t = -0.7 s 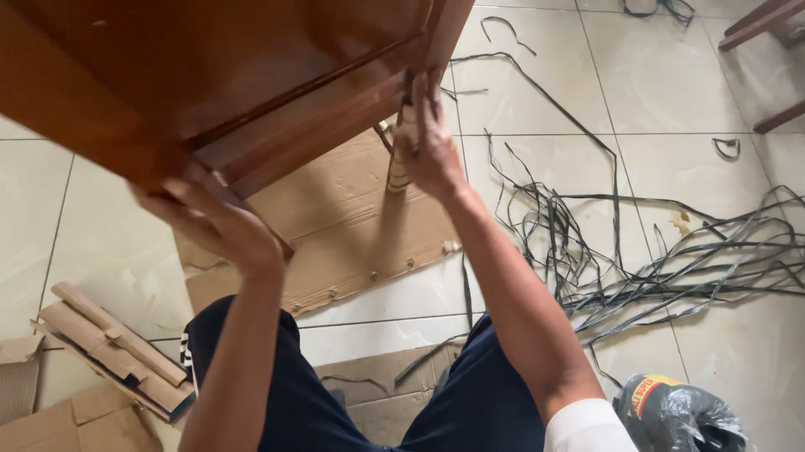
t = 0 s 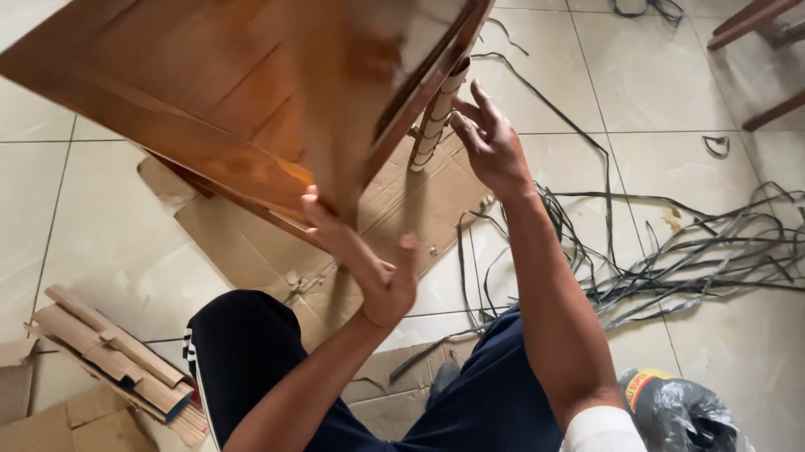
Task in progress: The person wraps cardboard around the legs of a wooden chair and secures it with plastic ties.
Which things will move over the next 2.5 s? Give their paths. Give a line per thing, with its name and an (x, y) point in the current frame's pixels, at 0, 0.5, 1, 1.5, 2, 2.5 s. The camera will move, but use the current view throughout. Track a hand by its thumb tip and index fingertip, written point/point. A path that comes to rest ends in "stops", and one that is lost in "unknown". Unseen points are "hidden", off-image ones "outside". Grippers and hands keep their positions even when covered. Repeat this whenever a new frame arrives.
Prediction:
wooden chair: (283, 107) (335, 118) (349, 142) stops
left hand: (403, 241)/(322, 220) (486, 263)/(434, 187) (480, 301)/(475, 298) (419, 303)/(414, 301) (331, 315)/(321, 308) (235, 370)/(207, 366)
right hand: (456, 117)/(475, 79) (483, 216)/(485, 181) (477, 283)/(478, 260) (435, 296)/(434, 277) (360, 323)/(356, 306) (313, 346)/(319, 332)

